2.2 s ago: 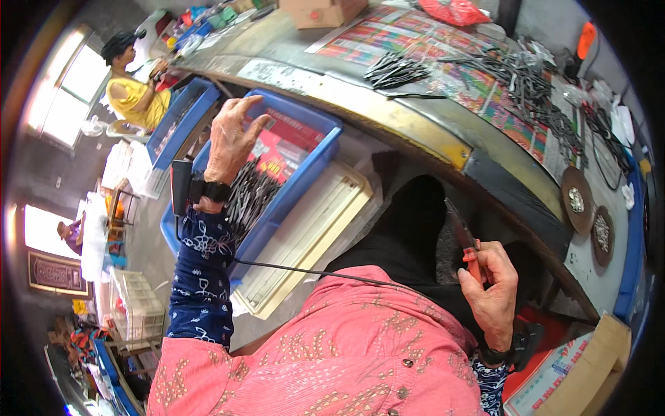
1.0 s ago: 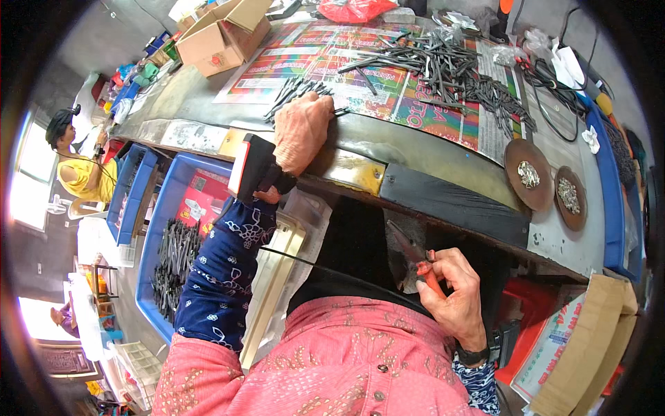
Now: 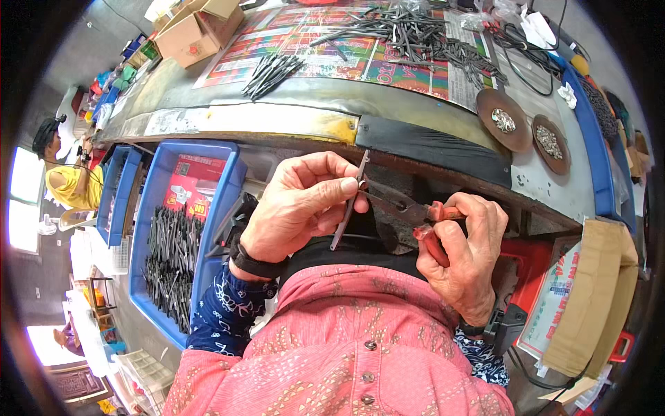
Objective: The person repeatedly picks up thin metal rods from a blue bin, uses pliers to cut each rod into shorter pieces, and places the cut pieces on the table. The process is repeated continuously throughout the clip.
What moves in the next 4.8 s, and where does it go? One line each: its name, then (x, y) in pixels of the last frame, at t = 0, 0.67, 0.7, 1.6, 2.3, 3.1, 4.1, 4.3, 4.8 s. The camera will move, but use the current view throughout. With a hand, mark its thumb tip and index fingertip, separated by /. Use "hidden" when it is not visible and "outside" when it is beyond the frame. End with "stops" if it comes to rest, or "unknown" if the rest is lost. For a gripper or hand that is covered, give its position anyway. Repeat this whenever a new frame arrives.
red-handled needle-nose pliers: (417, 214) (416, 219) (416, 219) (414, 224) (399, 221) (404, 220) (422, 211) (420, 214) (412, 242)
handful of thin dark rods: (350, 200) (349, 208) (349, 209) hidden (267, 69) (295, 78) (333, 180) (333, 185) (348, 232)
left hand: (349, 179)/(355, 179) (348, 188)/(353, 185) (348, 189)/(354, 186) (341, 174)/(350, 163) (273, 68)/(267, 68) (303, 79)/(296, 77) (354, 174)/(361, 175) (355, 181)/(360, 183) (361, 211)/(371, 199)
right hand: (428, 236)/(439, 227) (428, 240)/(438, 231) (429, 240)/(439, 231) (415, 254)/(417, 236) (407, 242)/(408, 230) (411, 242)/(414, 228) (432, 232)/(443, 223) (429, 235)/(442, 227) (415, 268)/(416, 255)

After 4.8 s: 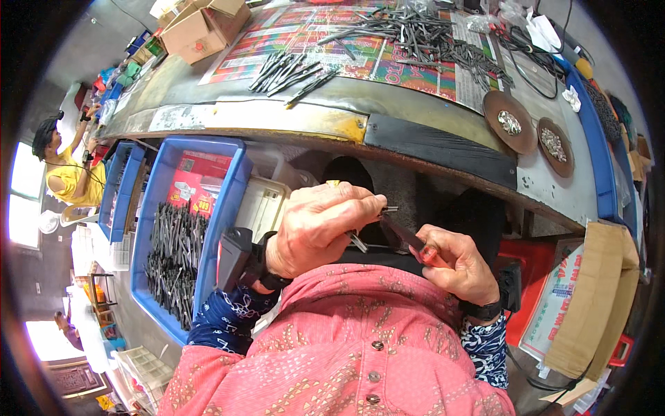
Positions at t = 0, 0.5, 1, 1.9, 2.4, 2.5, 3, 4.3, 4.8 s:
red-handled needle-nose pliers: (418, 245) (417, 222) (411, 218) (428, 208) (421, 218) (421, 219) (417, 249) (402, 217) (423, 204)
handful of thin dark rods: (353, 235) (311, 108) (315, 123) (324, 157) (323, 182) (324, 184) (345, 247) hidden (322, 123)
left hand: (367, 213)/(379, 202) (321, 106)/(320, 102) (321, 86)/(317, 76) (353, 152)/(360, 151) (352, 183)/(358, 180) (355, 188)/(359, 186) (358, 231)/(376, 209) (316, 83)/(310, 75) (344, 125)/(342, 122)
right hand: (421, 272)/(422, 259) (421, 247)/(429, 234) (418, 241)/(423, 229) (433, 226)/(443, 217) (436, 239)/(446, 230) (436, 242)/(445, 234) (420, 275)/(420, 264) (411, 237)/(415, 228) (430, 226)/(439, 216)

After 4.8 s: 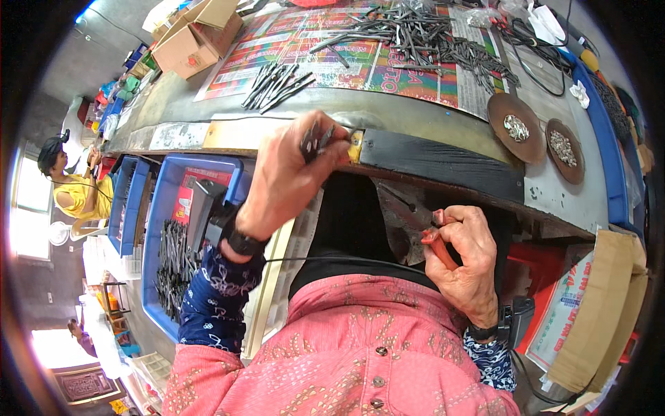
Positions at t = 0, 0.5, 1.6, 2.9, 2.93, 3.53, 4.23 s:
red-handled needle-nose pliers: (424, 222) (417, 238) (410, 258) (402, 235) (402, 235) (423, 223) (422, 240)
handful of thin dark rods: (315, 142) (303, 205) (340, 256) hidden hidden (309, 150) (310, 205)
left hand: (337, 144)/(336, 140) (343, 207)/(349, 199) (355, 237)/(373, 213) (295, 89)/(291, 83) (295, 89)/(291, 83) (343, 152)/(345, 153) (351, 208)/(355, 208)
right hand: (432, 244)/(440, 235) (429, 259)/(440, 250) (415, 289)/(413, 271) (411, 259)/(415, 248) (411, 259)/(415, 248) (431, 244)/(439, 235) (436, 259)/(448, 256)

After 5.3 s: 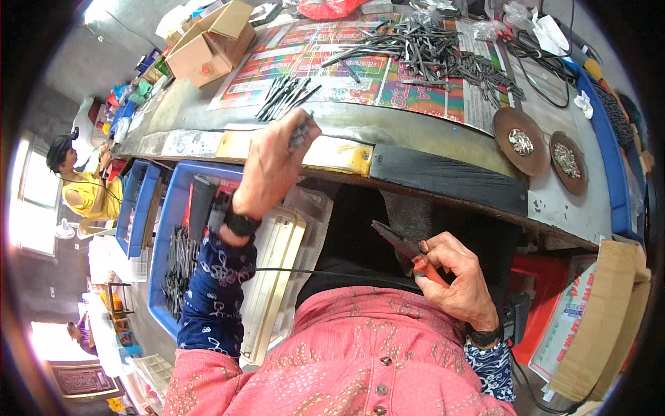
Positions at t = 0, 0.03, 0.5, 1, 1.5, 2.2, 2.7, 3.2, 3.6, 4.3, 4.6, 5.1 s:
red-handled needle-nose pliers: (414, 254) (413, 253) (409, 249) (406, 250) (427, 247) (423, 258) (417, 279) (420, 263) (410, 259) (406, 250) (407, 250) (416, 249)
handful of thin dark rods: (300, 132) (297, 124) (302, 92) (313, 89) (312, 166) (318, 218) (327, 268) (336, 201) (273, 99) (300, 93) (327, 102) (308, 98)
small pile of thin dark rods: (285, 97) (285, 97) (285, 97) (285, 97) (285, 97) (285, 97) (285, 97) (285, 97) (285, 97) (312, 101) (342, 113) (344, 112)
left hand: (315, 131)/(308, 129) (312, 124)/(305, 123) (307, 96)/(298, 87) (309, 99)/(303, 90) (361, 176)/(360, 168) (357, 227)/(360, 219) (364, 261)/(364, 248) (334, 188)/(343, 171) (283, 103)/(275, 101) (299, 96)/(287, 90) (319, 112)/(317, 101) (324, 101)/(322, 93)
right hand: (420, 280)/(423, 266) (420, 279)/(423, 265) (416, 273)/(418, 260) (415, 274)/(417, 262) (431, 275)/(436, 260) (431, 277)/(442, 265) (423, 306)/(424, 294) (422, 291)/(425, 274) (417, 283)/(419, 269) (415, 274)/(417, 260) (416, 273)/(421, 262) (424, 271)/(426, 259)

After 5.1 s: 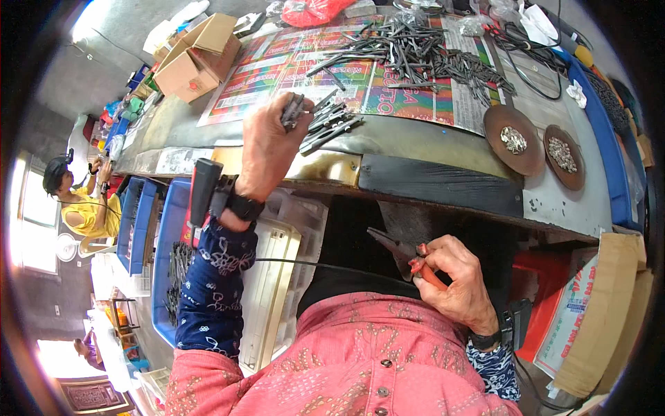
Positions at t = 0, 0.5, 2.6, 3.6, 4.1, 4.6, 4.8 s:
red-handled needle-nose pliers: (410, 257) (431, 252) (416, 261) (415, 251) (423, 258) (417, 267) (410, 280)
handful of thin dark rods: (293, 111) (295, 210) (302, 144) (317, 128) (300, 215) (302, 241) (307, 253)
left hand: (309, 112)/(307, 105) (349, 210)/(348, 205) (319, 144)/(315, 146) (318, 132)/(315, 121) (344, 224)/(353, 216) (342, 253)/(347, 241) (350, 264)/(347, 249)
right hand: (420, 278)/(421, 266) (434, 271)/(444, 263) (422, 286)/(425, 272) (424, 274)/(426, 261) (431, 279)/(442, 268) (425, 287)/(435, 279) (416, 298)/(422, 287)

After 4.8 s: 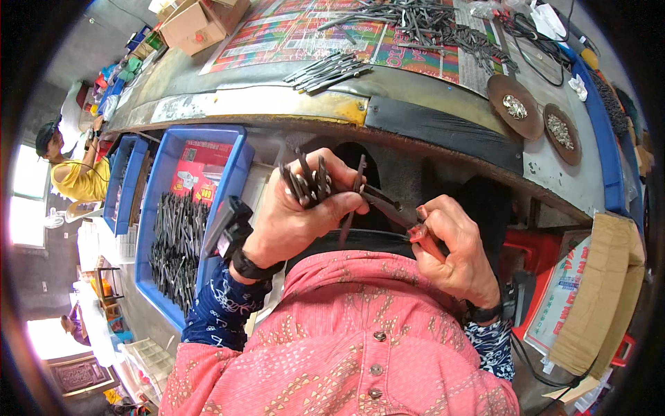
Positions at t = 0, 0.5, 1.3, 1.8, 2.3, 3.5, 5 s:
red-handled needle-nose pliers: (412, 225) (406, 228) (395, 212) (397, 213) (409, 205) (419, 201) (429, 206)
handful of thin dark rods: (310, 183) (333, 228) (192, 205) (202, 212) hidden hidden hidden
thin dark rod: hidden hidden hidden hidden hidden (361, 81) (359, 192)
left hand: (354, 198)/(351, 182) (322, 214)/(334, 190) (206, 206)/(191, 206) (210, 211)/(202, 214) (240, 166)/(235, 157) (356, 87)/(352, 82) (360, 169)/(363, 169)
right hand: (417, 245)/(424, 232) (415, 257)/(415, 240) (407, 238)/(406, 223) (411, 238)/(412, 224) (419, 232)/(420, 217) (427, 228)/(434, 214) (442, 226)/(453, 220)

